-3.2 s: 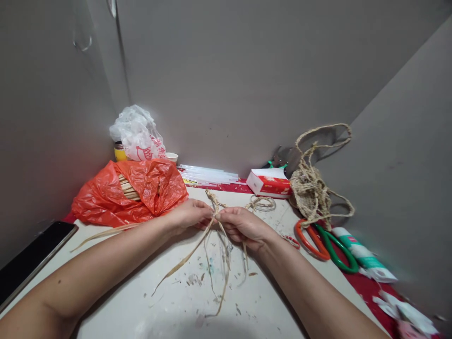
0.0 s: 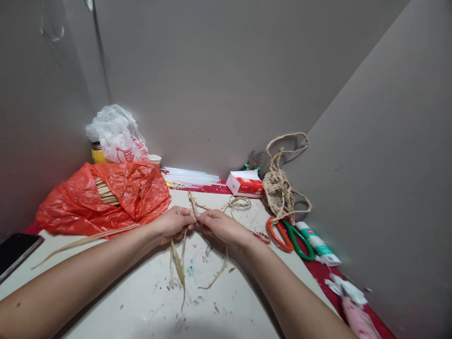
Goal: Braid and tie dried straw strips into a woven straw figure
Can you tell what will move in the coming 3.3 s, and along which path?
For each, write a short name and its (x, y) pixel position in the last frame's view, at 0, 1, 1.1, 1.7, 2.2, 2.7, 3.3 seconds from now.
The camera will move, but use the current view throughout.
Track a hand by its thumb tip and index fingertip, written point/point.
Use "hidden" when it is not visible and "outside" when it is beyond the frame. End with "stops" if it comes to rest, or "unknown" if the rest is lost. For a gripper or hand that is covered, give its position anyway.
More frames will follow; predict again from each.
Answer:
left hand: (202, 219)/(195, 224) (194, 233)/(194, 236) (189, 245)/(195, 241) (196, 213)/(194, 220) (195, 221)/(195, 230) (197, 223)/(191, 231) (201, 224)/(196, 228)
right hand: (193, 215)/(201, 231) (192, 219)/(204, 231) (191, 222)/(203, 231) (198, 218)/(203, 225) (197, 225)/(200, 234) (205, 226)/(208, 233) (195, 248)/(197, 259)

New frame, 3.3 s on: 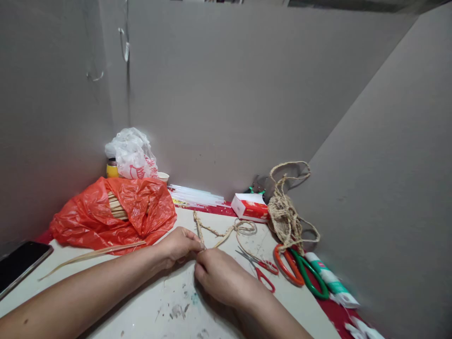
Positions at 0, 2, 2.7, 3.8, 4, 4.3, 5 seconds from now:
long dried straw strip: (90, 255) (90, 255) (128, 247) (167, 275) (170, 273) (166, 280) (166, 281)
right hand: (201, 272)/(203, 284) (203, 245)/(214, 250) (204, 246)/(215, 249) (205, 244)/(214, 247) stops

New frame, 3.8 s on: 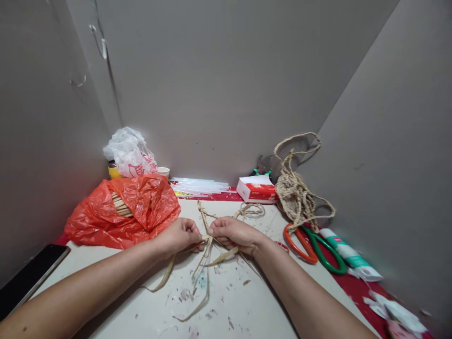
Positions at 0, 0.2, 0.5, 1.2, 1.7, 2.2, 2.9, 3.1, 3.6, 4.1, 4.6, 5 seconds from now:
braided straw figure: (208, 234) (209, 234) (208, 233) (207, 232) (205, 231) (202, 230) (199, 227) (199, 230) (201, 233) (202, 235) (203, 230) (203, 234)
long dried straw strip: (172, 264) (175, 262) (173, 269) (171, 270) (175, 259) (176, 264) (194, 284) (204, 288) (219, 286) (221, 291) (227, 281) (230, 286)
left hand: (208, 237)/(199, 236) (208, 238)/(201, 233) (207, 236)/(206, 239) (207, 234)/(205, 242) (207, 233)/(200, 236) (201, 231)/(199, 235) (205, 240)/(203, 237) (206, 243)/(201, 238) (204, 236)/(202, 238) (134, 213)/(129, 216) (206, 236)/(205, 245) (204, 237)/(205, 249)
right hand: (208, 232)/(218, 234) (207, 232)/(218, 234) (207, 231)/(218, 234) (207, 230)/(217, 233) (204, 232)/(211, 231) (200, 233)/(206, 232) (198, 234)/(203, 231) (198, 235)/(203, 230) (202, 235)/(206, 230) (204, 236)/(207, 230) (205, 237)/(207, 231) (208, 244)/(206, 234)

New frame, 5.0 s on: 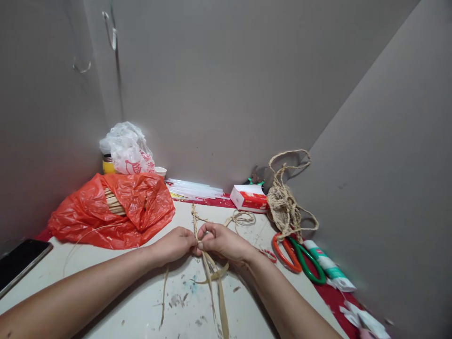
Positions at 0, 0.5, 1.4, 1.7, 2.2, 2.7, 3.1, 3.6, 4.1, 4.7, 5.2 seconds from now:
left hand: (198, 242)/(198, 254) (195, 245)/(193, 253) (201, 244)/(196, 251) (202, 241)/(195, 248) (199, 244)/(196, 251) (196, 249)/(197, 254) (203, 254)/(204, 254) (196, 240)/(196, 251) (194, 245)/(193, 255) (196, 246)/(193, 254) (202, 243)/(195, 249)
right hand: (201, 249)/(199, 238) (201, 246)/(200, 244) (190, 284)/(195, 292) (201, 229)/(206, 244) (194, 236)/(203, 253) (194, 242)/(197, 253) (192, 246)/(200, 252) (195, 245)/(197, 251) (198, 250)/(201, 258) (196, 258)/(201, 270) (189, 268)/(201, 286)

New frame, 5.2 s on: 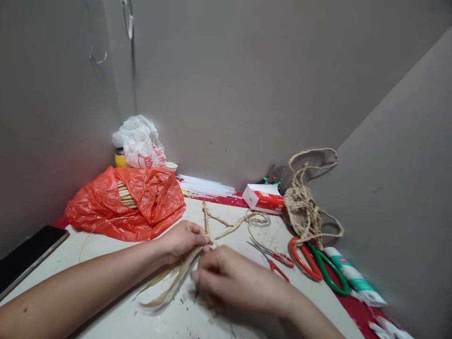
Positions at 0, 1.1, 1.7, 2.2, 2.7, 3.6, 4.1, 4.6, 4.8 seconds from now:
braided straw figure: (208, 237) (207, 235) (204, 231) (204, 226) (207, 233) (208, 238) (209, 238) (208, 232) (209, 233)
left hand: (216, 240)/(208, 245) (207, 241)/(209, 249) (201, 257)/(199, 256) (221, 255)/(218, 269) (210, 239)/(210, 249) (211, 241)/(210, 249) (214, 241)/(210, 242) (214, 238)/(210, 238) (215, 239)/(212, 239)
right hand: (202, 264)/(214, 283) (206, 239)/(214, 253) (206, 240)/(218, 252) unknown

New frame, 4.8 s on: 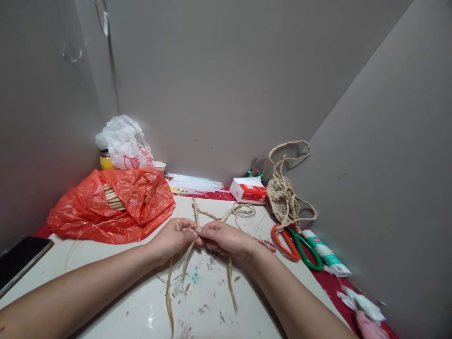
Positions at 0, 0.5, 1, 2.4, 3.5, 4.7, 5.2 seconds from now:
braided straw figure: (198, 229) (195, 232) (192, 228) (196, 238) (192, 233) (195, 232) (192, 236)
left hand: (203, 234)/(201, 234) (197, 240)/(197, 243) (192, 265)/(193, 259) (201, 242)/(194, 250) (199, 244)/(194, 246) (200, 245)/(191, 251) (190, 247)/(186, 250)
right hand: (195, 227)/(200, 245) (196, 237)/(200, 249) (193, 238)/(207, 246) (204, 245)/(210, 252) (191, 253)/(200, 267) (197, 242)/(196, 252) (193, 243)/(193, 252)

